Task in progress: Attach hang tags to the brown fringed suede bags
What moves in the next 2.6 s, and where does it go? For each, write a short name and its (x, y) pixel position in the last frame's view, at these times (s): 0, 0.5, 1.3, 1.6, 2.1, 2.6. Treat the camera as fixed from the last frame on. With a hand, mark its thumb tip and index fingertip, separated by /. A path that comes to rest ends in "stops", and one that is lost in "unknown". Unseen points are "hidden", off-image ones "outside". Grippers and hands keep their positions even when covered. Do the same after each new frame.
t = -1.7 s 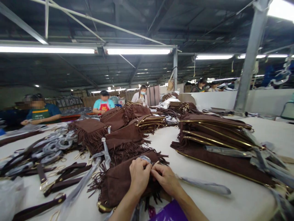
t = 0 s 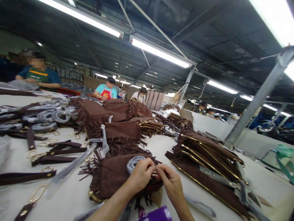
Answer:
brown fringed suede bag: (120, 175) (121, 176) (124, 175) (127, 172) (128, 176) (124, 181)
coiled strap in plastic wrap: (135, 164) (135, 164) (133, 159) (139, 183) hidden hidden
brown hang tag with white string: (157, 196) (157, 198) hidden hidden hidden (165, 189)
left hand: (153, 167)/(154, 172) (152, 171)/(154, 175) (118, 192)/(121, 190) (124, 165)/(124, 171) (129, 183)/(128, 192) outside
right hand: (157, 167)/(155, 171) (157, 170)/(156, 179) (134, 170)/(136, 169) (140, 208)/(139, 200) (135, 176)/(127, 173) outside/(114, 220)

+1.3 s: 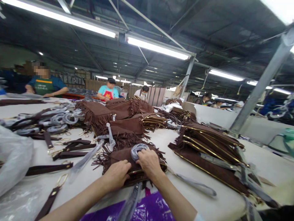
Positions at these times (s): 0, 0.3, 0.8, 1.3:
coiled strap in plastic wrap: (139, 152) (145, 171) hidden hidden
left hand: (127, 177)/(129, 176) (130, 155)/(131, 160) (135, 168)/(134, 175) (108, 198)/(116, 200)
right hand: (139, 160)/(141, 158) (145, 187)/(145, 181) (141, 164)/(134, 162) (127, 210)/(126, 199)

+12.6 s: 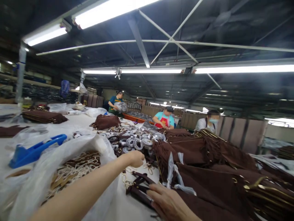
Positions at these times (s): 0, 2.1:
bunch of plastic-wrapped coiled straps: (136, 140) (141, 133)
left hand: (141, 163)/(143, 163) (140, 143)/(138, 147)
right hand: (150, 192)/(147, 189) (150, 142)/(146, 142)

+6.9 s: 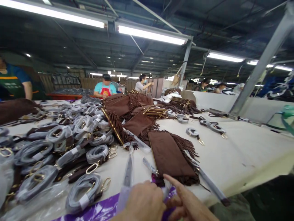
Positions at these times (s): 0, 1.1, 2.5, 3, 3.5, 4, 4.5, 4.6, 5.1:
brown fringed suede bag: (170, 155) (144, 158) (124, 174) stops
brown hang tag with white string: hidden hidden hidden hidden hidden hidden outside outside (39, 204)
left hand: (161, 204)/(159, 205) (137, 192)/(135, 199) (69, 194)/(66, 197) outside unknown
right hand: (172, 184)/(164, 179) (167, 189)/(160, 194) unknown

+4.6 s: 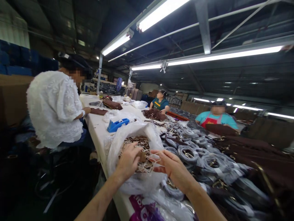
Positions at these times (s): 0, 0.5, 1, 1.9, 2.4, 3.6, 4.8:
brown hang tag with white string: (142, 157) outside hidden hidden hidden hidden hidden
left hand: (137, 157)/(144, 150) outside unknown
right hand: (159, 151)/(153, 154) outside unknown

